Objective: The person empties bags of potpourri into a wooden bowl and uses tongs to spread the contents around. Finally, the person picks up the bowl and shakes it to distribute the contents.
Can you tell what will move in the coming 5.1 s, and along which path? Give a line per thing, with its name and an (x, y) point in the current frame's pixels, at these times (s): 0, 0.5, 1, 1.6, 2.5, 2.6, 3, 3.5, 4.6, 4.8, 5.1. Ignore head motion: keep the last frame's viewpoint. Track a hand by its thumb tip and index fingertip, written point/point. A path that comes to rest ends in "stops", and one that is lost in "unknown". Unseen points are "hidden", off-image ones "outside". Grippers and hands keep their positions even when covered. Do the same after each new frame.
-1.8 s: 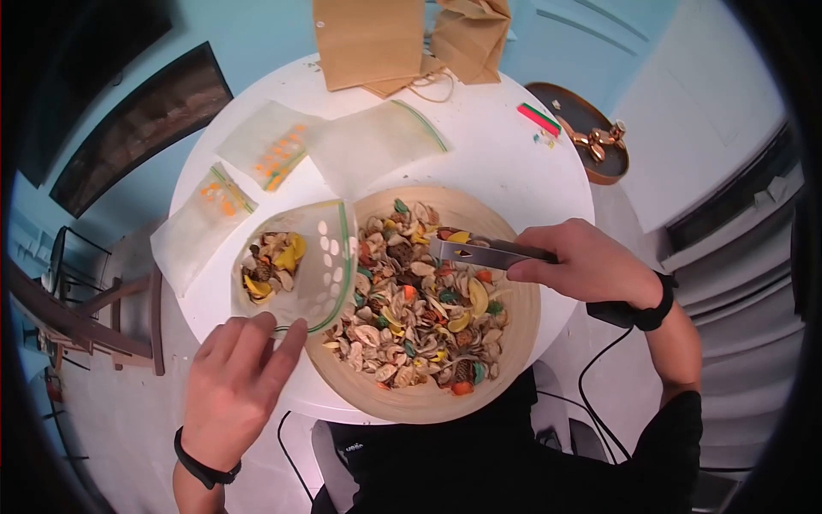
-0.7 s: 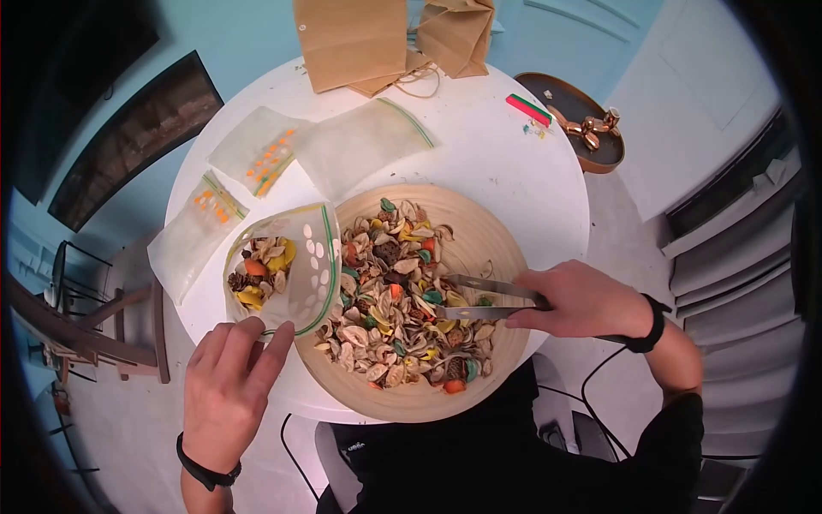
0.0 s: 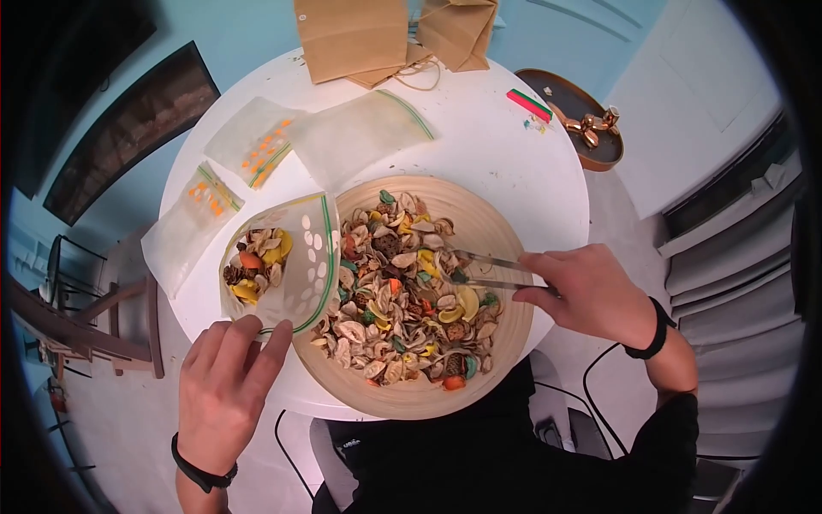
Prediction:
metal tongs: (501, 272) (458, 244) (456, 286) (494, 289) (469, 348) (457, 357) (494, 288) (500, 304) (509, 277) (480, 252) (313, 255)
open zip bag with green seal and potpourri: (279, 263) (271, 266) (269, 265) (276, 261) (273, 262) (273, 261) (275, 262) (276, 263) (277, 264) (270, 266) (262, 262)
right hand: (522, 302)/(526, 270) (498, 283)/(502, 240) (485, 322)/(492, 274) (529, 309)/(515, 273) (526, 354)/(499, 319) (513, 355)/(483, 325) (526, 314)/(515, 274) (531, 332)/(527, 287) (534, 302)/(538, 267) (506, 283)/(508, 237) (372, 285)/(359, 235)

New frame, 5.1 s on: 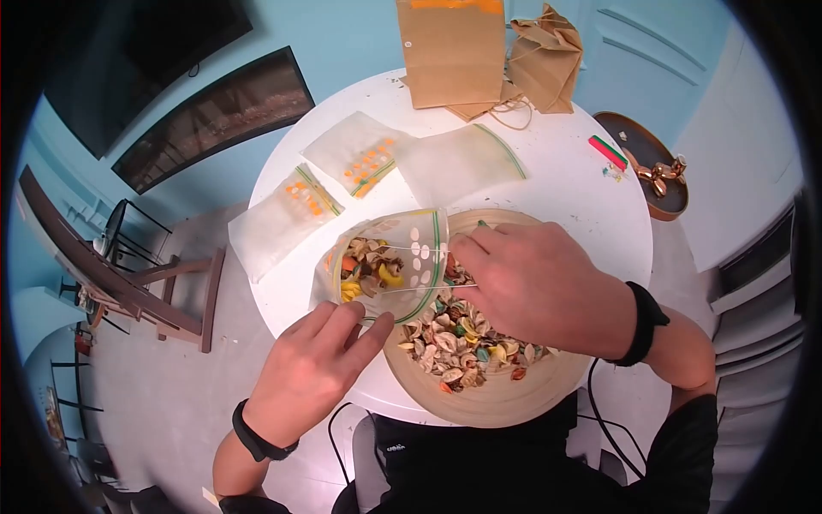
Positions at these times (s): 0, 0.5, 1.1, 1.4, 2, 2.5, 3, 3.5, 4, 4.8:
metal tongs: (430, 267) (495, 381) (540, 331) (535, 363) (559, 317) (553, 307) (556, 305) (597, 336) (579, 311) (578, 301)
left hand: (351, 355)/(383, 318) (346, 334)/(377, 305) (343, 340)/(382, 310) (339, 342)/(380, 311) (342, 345)/(383, 314) (342, 350)/(385, 315) (342, 353)/(382, 318) (339, 357)/(379, 323) (336, 356)/(378, 323) (338, 351)/(383, 320)
right hand: (476, 300)/(473, 257) (543, 389)/(522, 359) (569, 356)/(566, 322) (572, 379)/(567, 346) (570, 344)/(579, 305) (565, 330)/(575, 303) (570, 325)/(577, 304) (617, 360)/(620, 324) (623, 326)/(610, 297) (611, 316)/(601, 285)

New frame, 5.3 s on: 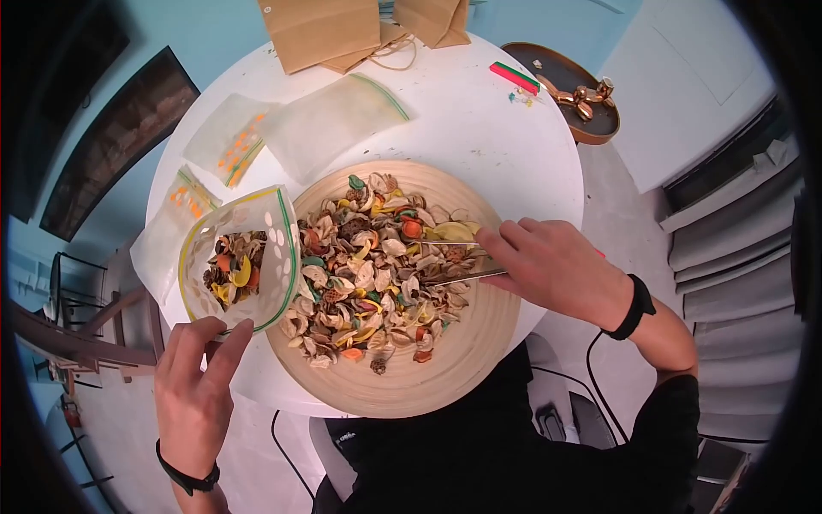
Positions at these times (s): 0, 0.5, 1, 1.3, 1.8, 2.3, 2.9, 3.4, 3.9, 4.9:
metal tongs: (465, 260) (463, 258) (466, 252) (463, 227) (257, 259) (503, 219) (537, 238) (502, 236) (460, 275) (454, 291)
open zip bag with green seal and potpourri: (239, 261) (238, 262) (239, 265) (236, 266) (221, 273) (146, 216) (209, 230) (224, 251) (234, 259) (239, 262)
left hand: (219, 368)/(241, 325) (214, 367)/(241, 326) (219, 373)/(240, 332) (222, 370)/(241, 329) (216, 373)/(228, 333) (106, 242)/(111, 220) (179, 311)/(192, 293) (198, 345)/(215, 315) (210, 359)/(227, 323) (214, 369)/(229, 331)
right hand: (492, 283)/(486, 236) (491, 278)/(493, 244) (489, 273)/(493, 243) (499, 252)/(499, 214) (317, 263)/(324, 234) (525, 260)/(526, 209) (573, 254)/(561, 218) (524, 261)/(526, 227) (478, 289)/(498, 280) (486, 309)/(481, 281)

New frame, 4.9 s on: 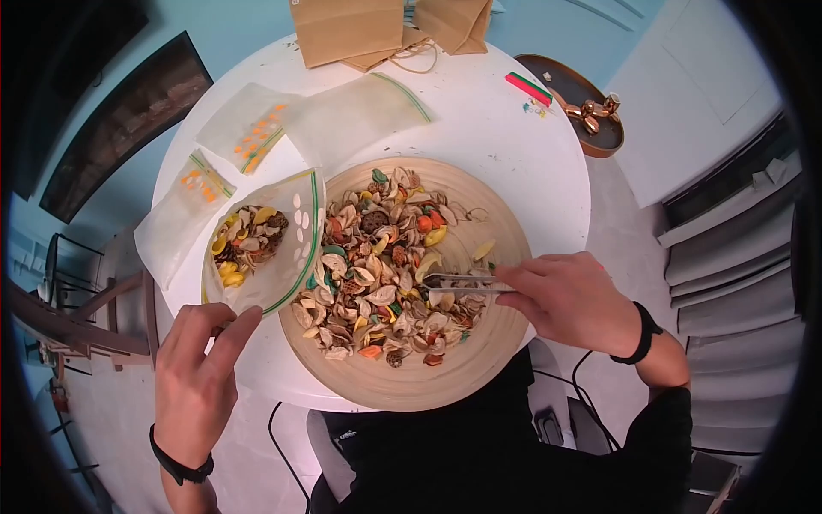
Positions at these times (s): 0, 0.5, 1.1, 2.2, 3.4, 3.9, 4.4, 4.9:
metal tongs: (475, 284) (370, 244) (516, 277) (492, 297) (472, 302) (473, 290) (486, 279) (340, 220)
right hand: (506, 303)/(502, 275) (425, 268)/(412, 231) (534, 305)/(530, 270) (519, 325)/(519, 282) (512, 328)/(501, 285) (502, 317)/(505, 278) (516, 303)/(520, 270) (394, 256)/(380, 200)

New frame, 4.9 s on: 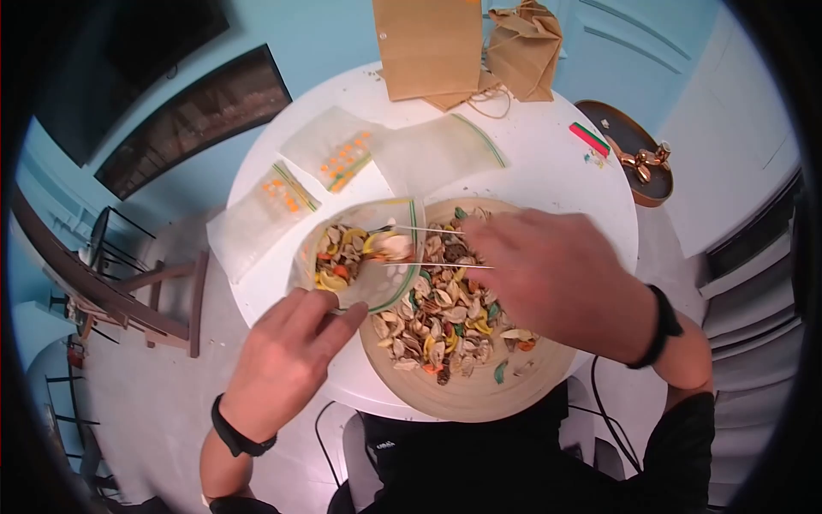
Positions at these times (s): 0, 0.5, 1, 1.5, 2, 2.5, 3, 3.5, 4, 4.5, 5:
metal tongs: (443, 248) (569, 294) (554, 299) (573, 298) (539, 341) (538, 331) (498, 266) (524, 238) (560, 251) (530, 260) (561, 276)
open zip bag with green seal and potpourri: (357, 254) (362, 253) (366, 252) (364, 252) (365, 255) (365, 256) (359, 254) (345, 231) (309, 210) (348, 238) (349, 244)
left hand: (322, 342)/(355, 309) (316, 343)/(350, 308) (310, 333)/(353, 303) (311, 343)/(352, 307) (313, 338)/(354, 307) (317, 345)/(352, 309) (322, 342)/(355, 308) (293, 292)/(324, 272) (236, 217)/(252, 213) (296, 309)/(328, 281) (297, 307)/(321, 285)
right hand: (482, 282)/(478, 236) (592, 321)/(596, 278) (592, 313)/(579, 283) (587, 317)/(596, 305) (554, 365)/(564, 335) (561, 350)/(564, 328) (531, 292)/(533, 259) (554, 266)/(555, 238) (579, 272)/(583, 258) (551, 275)/(559, 265) (577, 298)/(583, 284)

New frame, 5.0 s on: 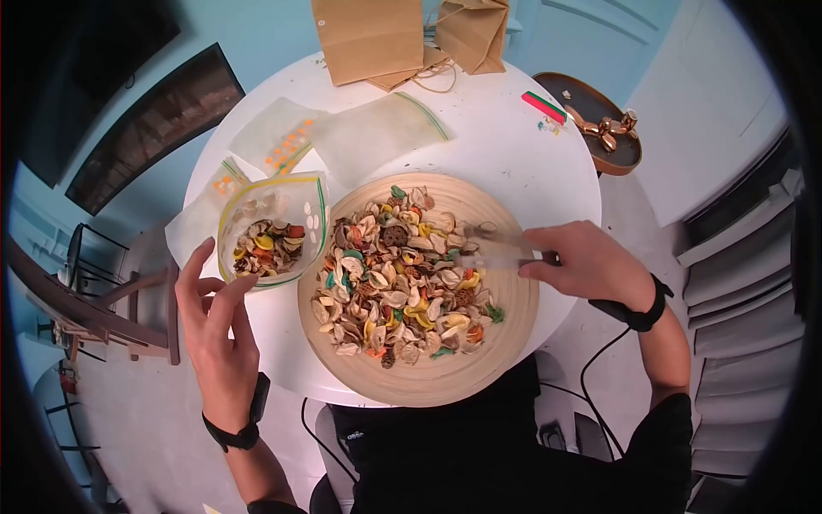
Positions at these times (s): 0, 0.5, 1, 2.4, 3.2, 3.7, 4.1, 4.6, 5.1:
metal tongs: (507, 248) (485, 279) (476, 277) (456, 247) (461, 314) (391, 335) (493, 326) (466, 301) (474, 305)
open zip bag with green seal and potpourri: (272, 231) (276, 241) (269, 244) (267, 241) (279, 246) (279, 247) stops
left hand: (230, 299)/(246, 274) (255, 315)/(258, 290) (239, 301)/(221, 256) (251, 300)/(230, 250) (241, 300)/(231, 266) (245, 303)/(227, 265) (242, 306)/(229, 270) (242, 312)/(235, 280) (246, 308)/(239, 271)
right hand: (525, 270)/(533, 255) (503, 305)/(513, 266) (496, 303)/(501, 272) (475, 288)/(481, 239) (491, 345)/(482, 294) (441, 362)/(416, 321) (511, 354)/(521, 306) (481, 329)/(489, 278) (486, 330)/(493, 291)

